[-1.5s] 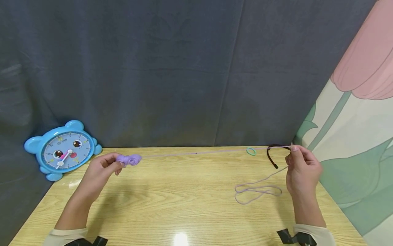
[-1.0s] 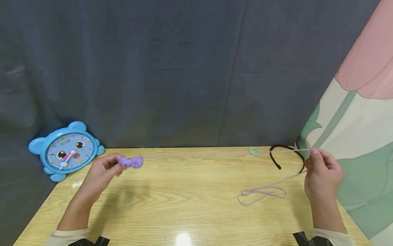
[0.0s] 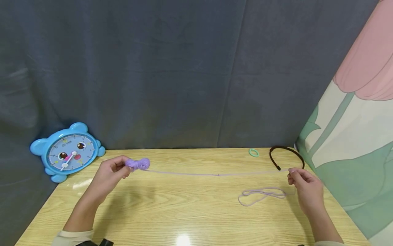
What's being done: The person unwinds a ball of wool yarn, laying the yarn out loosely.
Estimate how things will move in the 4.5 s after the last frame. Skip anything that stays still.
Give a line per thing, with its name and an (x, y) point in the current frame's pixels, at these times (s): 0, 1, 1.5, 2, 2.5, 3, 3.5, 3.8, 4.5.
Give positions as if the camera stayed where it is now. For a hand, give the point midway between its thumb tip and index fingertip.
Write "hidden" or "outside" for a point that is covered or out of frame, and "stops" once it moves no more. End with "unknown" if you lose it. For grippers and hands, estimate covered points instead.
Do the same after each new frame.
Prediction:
purple yarn ball: (138, 164) (141, 166) (144, 166) (146, 167) (146, 167) (151, 172) (147, 167) (146, 167) (150, 173)
left hand: (136, 168) (140, 169) (143, 169) (145, 169) (146, 170) (150, 174) (147, 169) (146, 169) (150, 175)
right hand: (293, 170) (230, 161) (186, 173) (163, 183) (172, 183) (194, 167) (197, 169) (200, 170) (214, 157)

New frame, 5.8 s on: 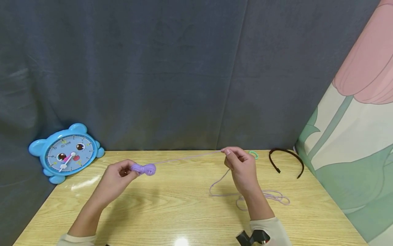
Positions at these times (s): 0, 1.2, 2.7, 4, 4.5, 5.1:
purple yarn ball: (144, 169) (138, 165) (133, 166) (120, 158) (122, 160) (124, 160)
left hand: (143, 171) (138, 168) (132, 168) (120, 163) (121, 163) (124, 164)
right hand: (228, 151) (244, 146) (259, 143) (290, 147) (302, 156) (300, 161)

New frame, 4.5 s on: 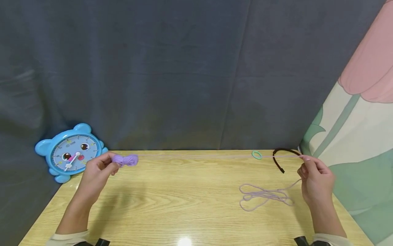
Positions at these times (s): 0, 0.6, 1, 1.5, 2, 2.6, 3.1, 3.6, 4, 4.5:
purple yarn ball: (125, 160) (128, 160) (133, 163) (137, 165) (139, 165) (141, 165) (143, 166) (144, 166) (143, 167) (141, 164)
left hand: (124, 163) (127, 164) (132, 166) (136, 167) (138, 167) (140, 169) (142, 170) (143, 169) stops
right hand: (307, 156) (304, 162) (294, 163) (270, 158) (225, 160) (189, 169) (162, 190) (172, 193) (195, 171) (210, 172)

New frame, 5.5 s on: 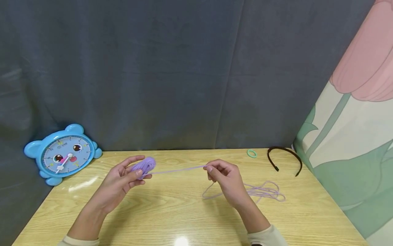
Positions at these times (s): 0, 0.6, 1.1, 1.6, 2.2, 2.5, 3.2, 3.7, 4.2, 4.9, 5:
purple yarn ball: (144, 167) (139, 167) (134, 168) (133, 169) (135, 171) (140, 172) (137, 172) stops
right hand: (210, 170) (213, 167) (222, 162) (235, 155) (253, 150) (262, 149) (267, 148) (275, 147) (287, 144) (305, 144) (306, 144)

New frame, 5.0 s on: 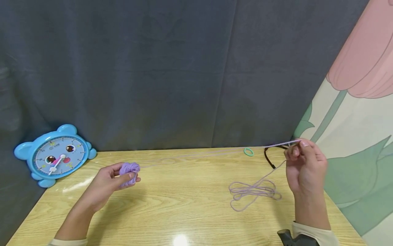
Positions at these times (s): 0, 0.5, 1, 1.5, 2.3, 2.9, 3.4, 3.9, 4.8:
purple yarn ball: (129, 174) (123, 168) (116, 167) (117, 169) (121, 172) (125, 173) stops
left hand: (139, 170) (130, 166) (126, 163) (128, 166) (134, 168) (136, 170) stops
right hand: (303, 142) (308, 143) (320, 144) (318, 149) (281, 164) (241, 155) (193, 165) (163, 175) (158, 188)

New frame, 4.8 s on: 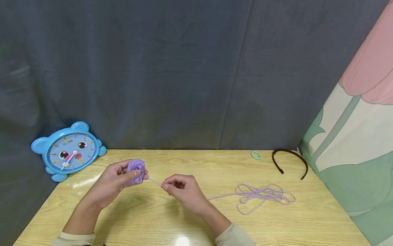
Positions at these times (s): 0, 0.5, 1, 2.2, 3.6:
purple yarn ball: (136, 172) (136, 172) (138, 173) (145, 179) (141, 176)
left hand: (147, 170) (147, 170) (148, 172) (157, 174) (150, 172)
right hand: (167, 187) (183, 177) (195, 170) (200, 167) (222, 166)

